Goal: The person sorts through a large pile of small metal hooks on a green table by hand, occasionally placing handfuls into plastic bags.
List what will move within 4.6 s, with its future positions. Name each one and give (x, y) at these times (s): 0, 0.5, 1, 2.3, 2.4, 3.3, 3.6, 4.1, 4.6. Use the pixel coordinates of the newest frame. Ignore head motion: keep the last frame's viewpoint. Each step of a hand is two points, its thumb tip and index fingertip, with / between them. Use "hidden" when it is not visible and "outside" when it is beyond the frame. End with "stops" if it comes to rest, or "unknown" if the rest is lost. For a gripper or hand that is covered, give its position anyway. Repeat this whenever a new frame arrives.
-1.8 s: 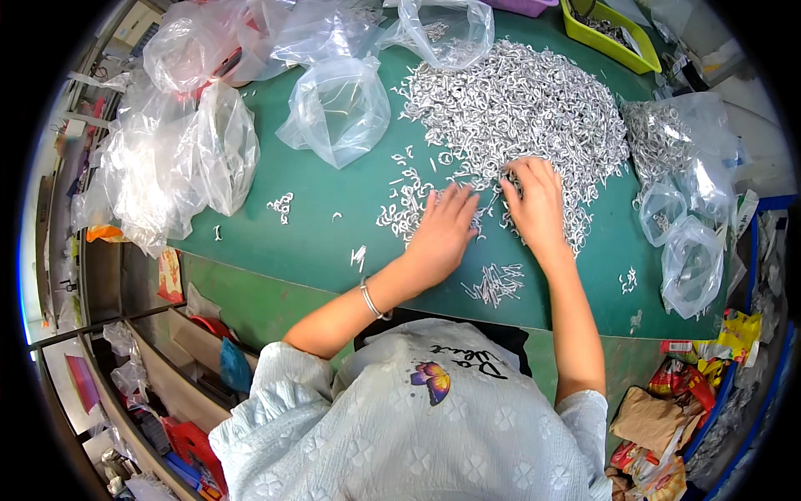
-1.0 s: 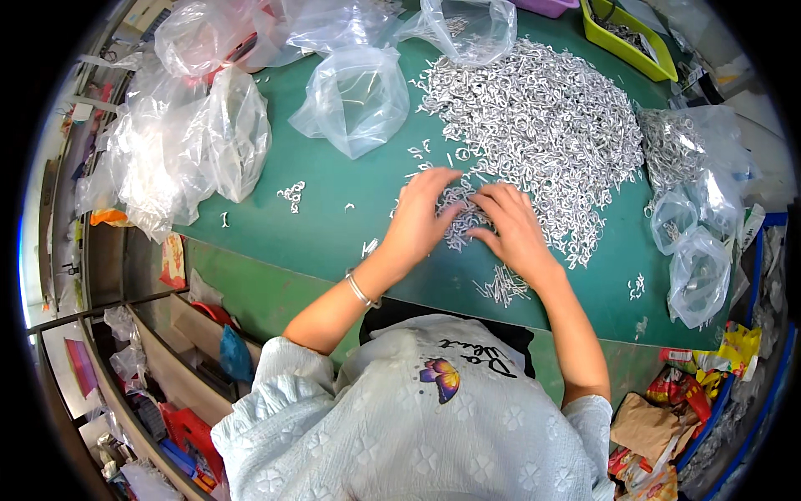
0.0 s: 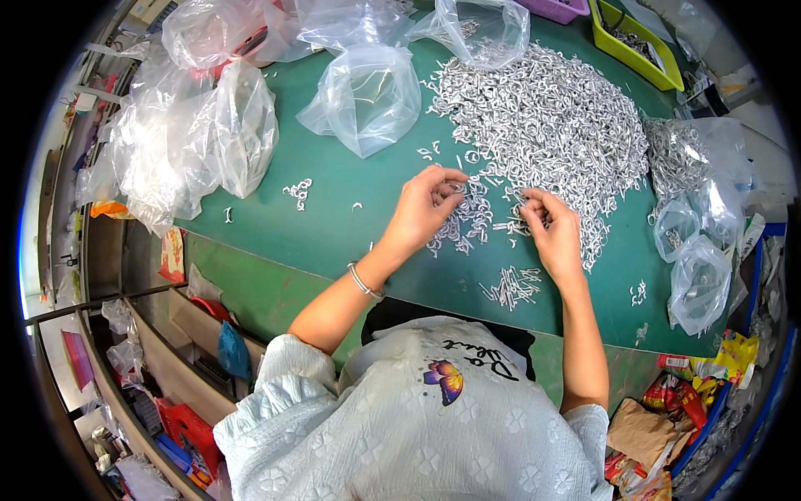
left hand: (455, 193)/(462, 182) (452, 191)/(459, 185) (458, 195)/(459, 189) (457, 238)/(464, 210) (458, 224)/(463, 199) (451, 195)/(452, 174) (464, 205)/(472, 176) (500, 204)/(521, 180) (486, 195)/(493, 191)
right hand: (522, 212)/(522, 202) (521, 262)/(521, 250) (492, 213)/(494, 207) (500, 235)/(501, 215) (514, 224)/(517, 212) (567, 209)/(575, 199) (526, 229)/(551, 196) (550, 217)/(548, 204) (573, 219)/(577, 202)

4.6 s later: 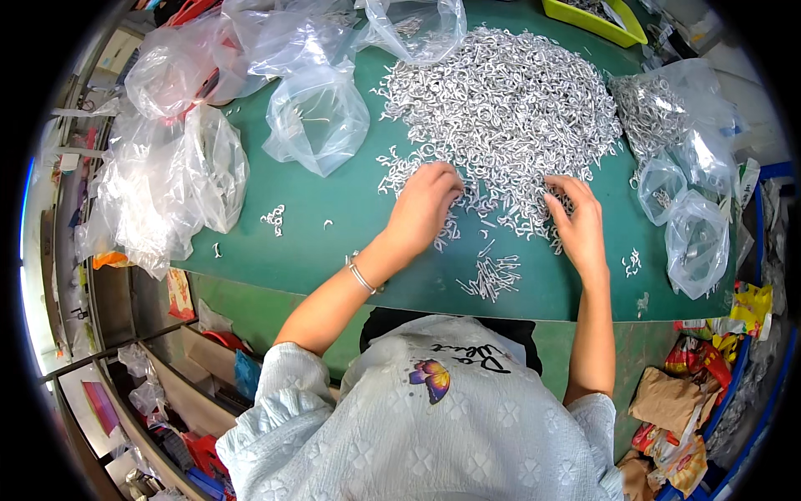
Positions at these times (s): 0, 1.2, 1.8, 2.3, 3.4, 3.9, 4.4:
left hand: (453, 190)/(458, 185) (437, 177)/(444, 161) (448, 198)/(452, 175) (436, 198)/(442, 177) (436, 234)/(438, 208) (474, 274)/(490, 260) (485, 297)/(496, 268)
right hand: (547, 198)/(550, 180) (521, 192)/(516, 183) (634, 272)/(633, 266) (658, 292)/(660, 289) (703, 280)/(710, 278) (527, 283)/(530, 262) (509, 269)/(508, 241)

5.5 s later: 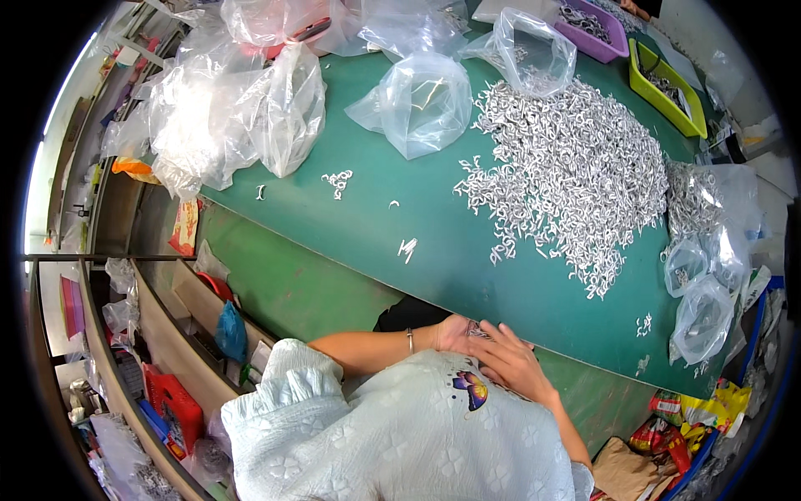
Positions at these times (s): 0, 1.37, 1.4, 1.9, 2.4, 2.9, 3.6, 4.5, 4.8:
handful of straight metal pins: (477, 331) (421, 181) (428, 177) (359, 86) (366, 43) (531, 67) hidden hidden hidden
left hand: (488, 305)/(510, 327) (421, 154)/(436, 152) (430, 153)/(445, 150) (358, 53)/(366, 58) (376, 16)/(381, 21) (524, 46)/(526, 52) (511, 229)/(521, 197) (487, 237)/(509, 223) (511, 244)/(523, 225)
right hand: (480, 371)/(473, 347) (534, 307)/(532, 298) (534, 307)/(532, 298) (534, 307)/(532, 299) (536, 309)/(534, 300) (538, 308)/(537, 300) (543, 300)/(540, 293) (582, 257)/(588, 243) (556, 237)/(566, 211)

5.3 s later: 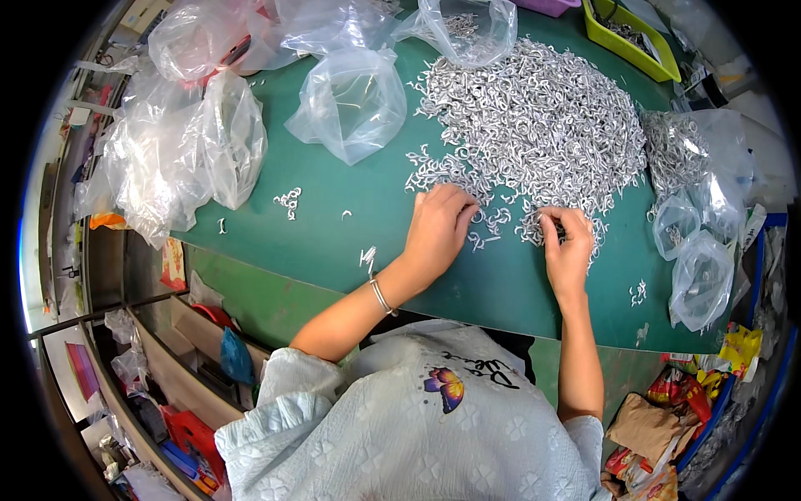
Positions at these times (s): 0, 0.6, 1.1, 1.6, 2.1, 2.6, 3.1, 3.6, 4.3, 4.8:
left hand: (472, 212)/(473, 206) (470, 225)/(476, 205) (481, 232)/(485, 200) (472, 225)/(492, 210) (525, 217)/(528, 211) (512, 265)/(519, 258) (520, 301)/(531, 287) (541, 224)/(562, 217) (527, 177)/(545, 158) (518, 277)/(535, 262)
right hand: (543, 219)/(545, 214) (547, 233)/(557, 212) (539, 261)/(542, 236) (567, 229)/(573, 210) (584, 234)/(589, 221) (570, 248)/(574, 242) (574, 231)/(580, 222) (594, 242)/(597, 234) (584, 211)/(586, 207) (535, 288)/(537, 281)

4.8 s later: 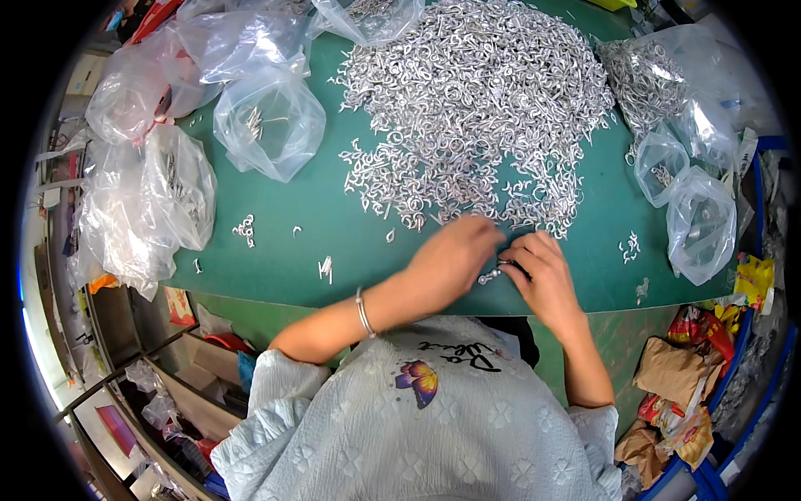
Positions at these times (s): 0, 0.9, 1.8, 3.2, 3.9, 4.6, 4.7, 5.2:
small bunch of silver metal pieces: hidden hidden hidden hidden hidden (455, 185) (455, 195) (484, 185)
left hand: (486, 256)/(501, 237) (479, 89)/(465, 43) (518, 61)/(510, 22) (481, 131)/(513, 105) (480, 172)/(495, 154) (449, 191)/(458, 178) (451, 200)/(458, 187) (479, 200)/(480, 182)
right hand: (509, 263)/(508, 256) (547, 58)/(581, 36) (537, 59)/(567, 37) (530, 150)/(537, 125) (540, 175)/(543, 161) (492, 188)/(501, 165) (504, 180)/(517, 164) (491, 187)/(498, 179)

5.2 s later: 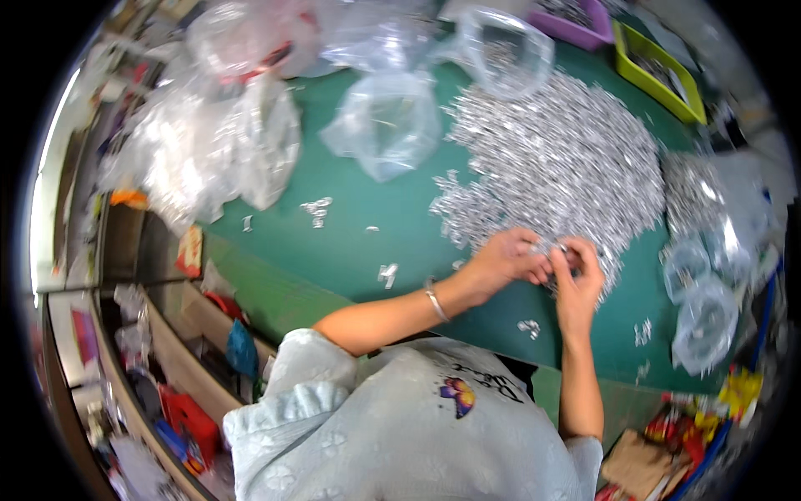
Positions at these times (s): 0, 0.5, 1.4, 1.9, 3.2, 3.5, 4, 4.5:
small bunch of silver metal pieces: (548, 248) (311, 151) hidden hidden hidden hidden hidden hidden
left hand: (542, 259)/(544, 245) (314, 163)/(322, 156) (488, 235)/(505, 212) (526, 243)/(537, 230) (534, 299)/(545, 289) (550, 274)/(562, 263) (572, 258)/(573, 254) (522, 330)/(536, 320)
right hand: (553, 251)/(560, 246) (563, 271)/(560, 263) (595, 268)/(600, 254) (593, 261)/(597, 257) (585, 268)/(590, 258) (600, 269)/(605, 263) (615, 275)/(618, 266) (573, 308)/(576, 294)

